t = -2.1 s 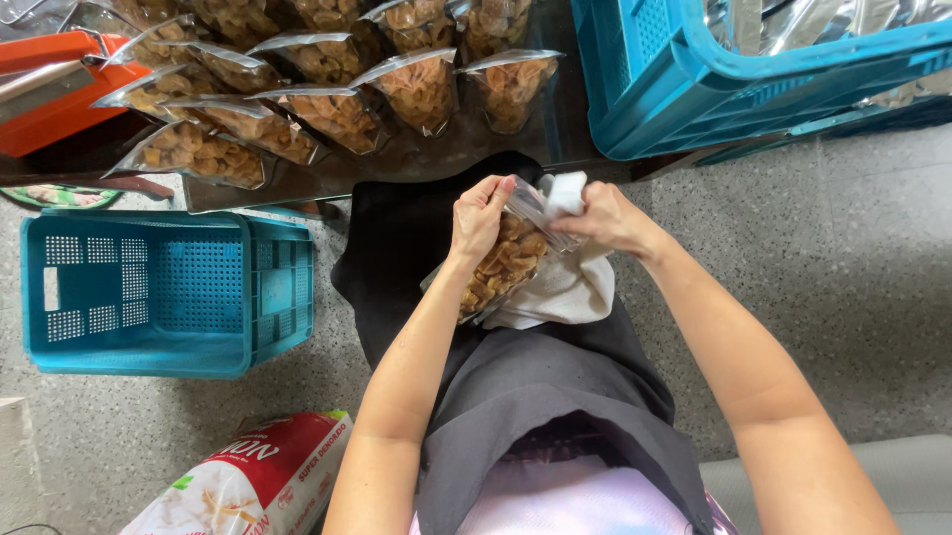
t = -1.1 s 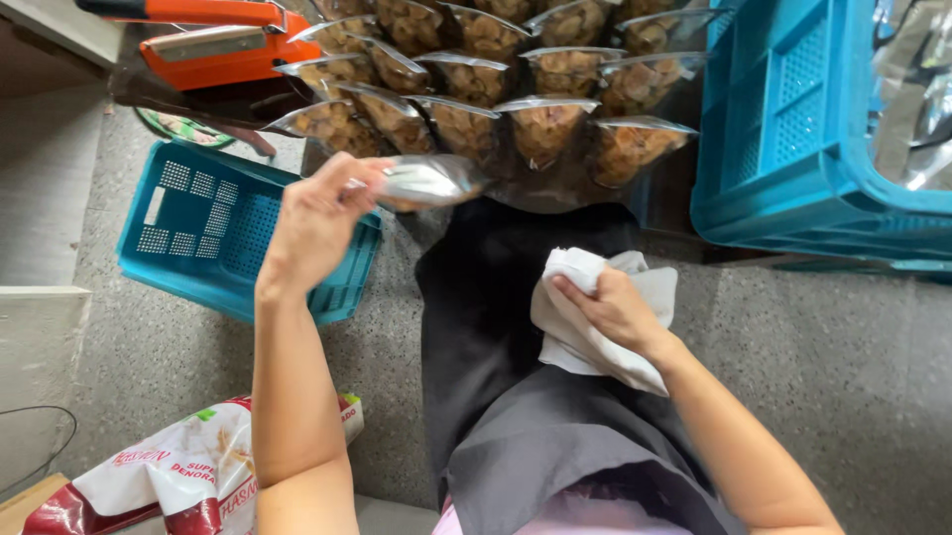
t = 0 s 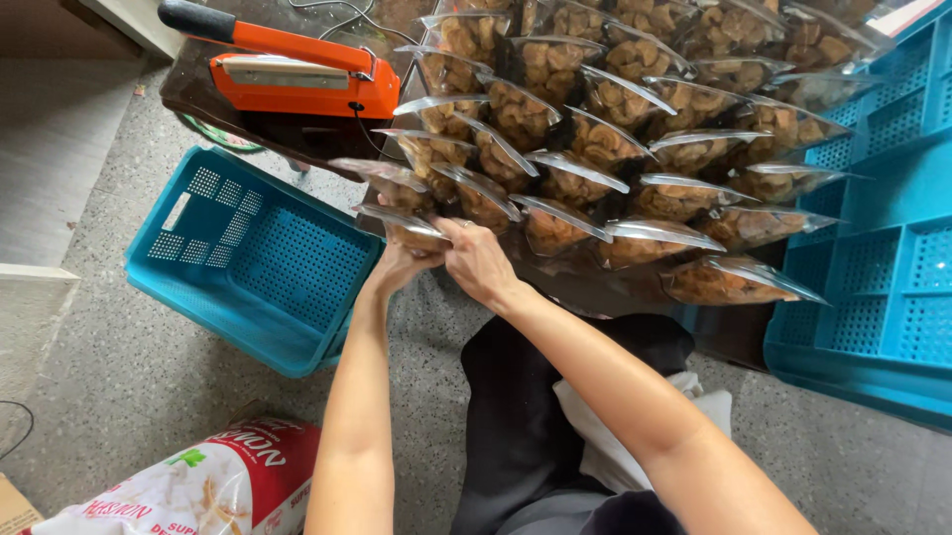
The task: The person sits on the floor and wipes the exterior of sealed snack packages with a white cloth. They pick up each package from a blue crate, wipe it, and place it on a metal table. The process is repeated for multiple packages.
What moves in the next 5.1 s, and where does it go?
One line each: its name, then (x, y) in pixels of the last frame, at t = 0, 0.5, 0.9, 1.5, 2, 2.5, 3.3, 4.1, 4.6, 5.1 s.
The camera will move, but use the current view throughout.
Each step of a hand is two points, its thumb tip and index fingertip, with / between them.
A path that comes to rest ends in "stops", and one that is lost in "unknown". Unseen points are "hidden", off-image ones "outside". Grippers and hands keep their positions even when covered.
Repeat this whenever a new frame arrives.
clear and foil snack pouch: (409, 232) (417, 177) (419, 170) (448, 175) stops
white cloth: (625, 438) (625, 438) (625, 438) (650, 449) (693, 479) (765, 480) (612, 418) (681, 434) (674, 444) (642, 422)
left hand: (446, 259)/(399, 199) (454, 216)/(414, 153) (444, 204)/(429, 159) (520, 285)/(523, 304) (643, 434)/(654, 419) (655, 477)/(622, 450) (607, 420)/(594, 376) outside outside outside
right hand: (452, 244)/(431, 220) (448, 214)/(450, 163) (498, 318)/(488, 287) (720, 396)/(715, 403) (628, 452)/(651, 415) outside/(941, 510) (813, 508)/(784, 479) (679, 494)/(681, 456) (657, 478)/(681, 416) (649, 462)/(676, 409)

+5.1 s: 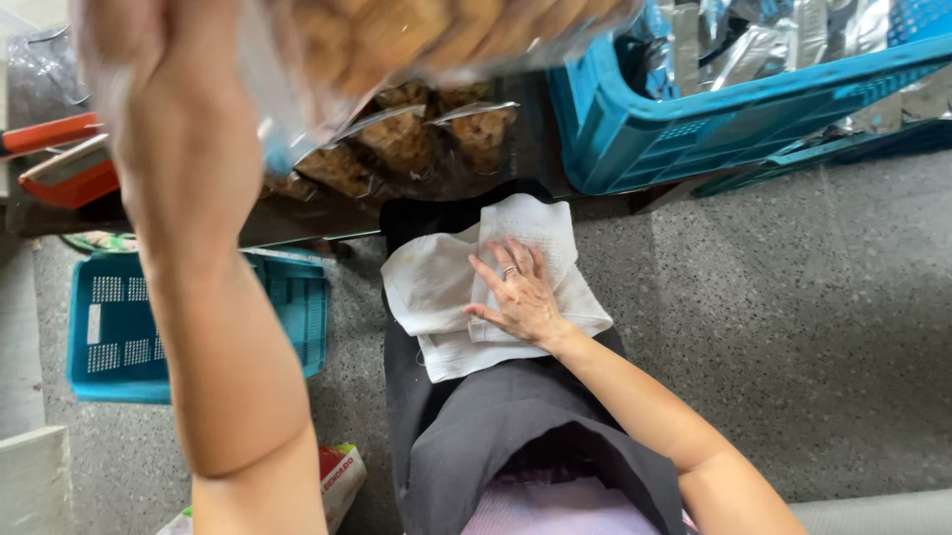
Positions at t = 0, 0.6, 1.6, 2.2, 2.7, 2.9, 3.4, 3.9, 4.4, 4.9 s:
white cloth: (488, 287) (480, 320) (472, 305) (592, 273) (496, 282) (502, 278) (579, 257) (502, 282) (490, 302) (485, 299)
clear and foil snack pouch: (424, 45) (385, 283) (418, 289) (439, 270) (424, 296) (430, 298) (463, 276) (436, 337) (405, 330) (399, 308)
left hand: (145, 40)/outside (310, 315)/(323, 289) (395, 311)/(397, 294) (382, 307)/(385, 283) (433, 308)/(437, 292) (433, 309)/(434, 296) (402, 321)/(401, 321) (412, 350)/(413, 342) (416, 355)/(413, 348) (414, 332)/(408, 331)
right hand: (466, 312)/(472, 259) (496, 288)/(503, 263) (452, 275)/(461, 224) (745, 215)/(710, 197) (450, 336)/(430, 316) (445, 291)/(450, 277) (666, 233)/(612, 209) (442, 304)/(439, 279) (419, 341)/(422, 305) (437, 324)/(429, 289)

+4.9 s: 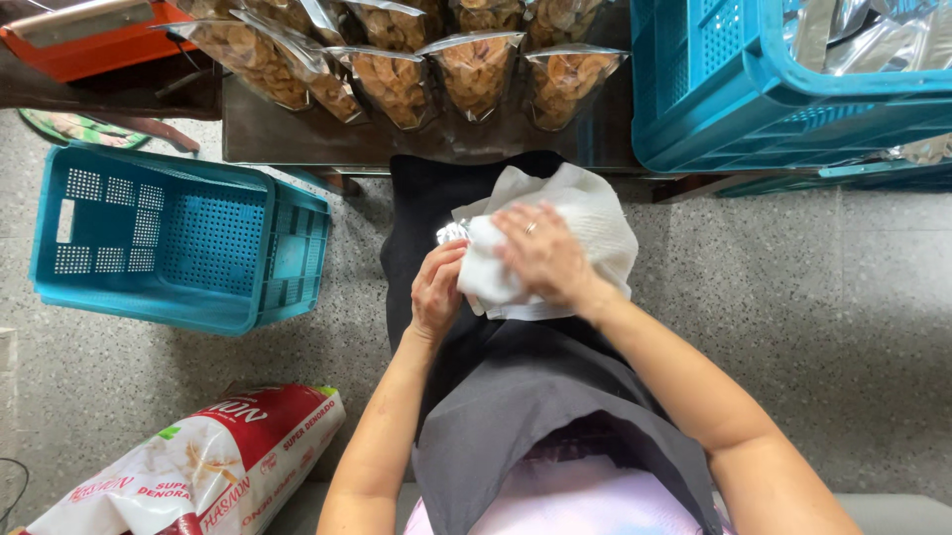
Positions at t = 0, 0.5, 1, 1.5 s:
clear and foil snack pouch: (457, 238) (456, 228) (500, 253) (490, 265)
right hand: (495, 260)/(492, 223) (496, 301)/(484, 272) (579, 260)/(577, 235) (507, 244)/(499, 222)

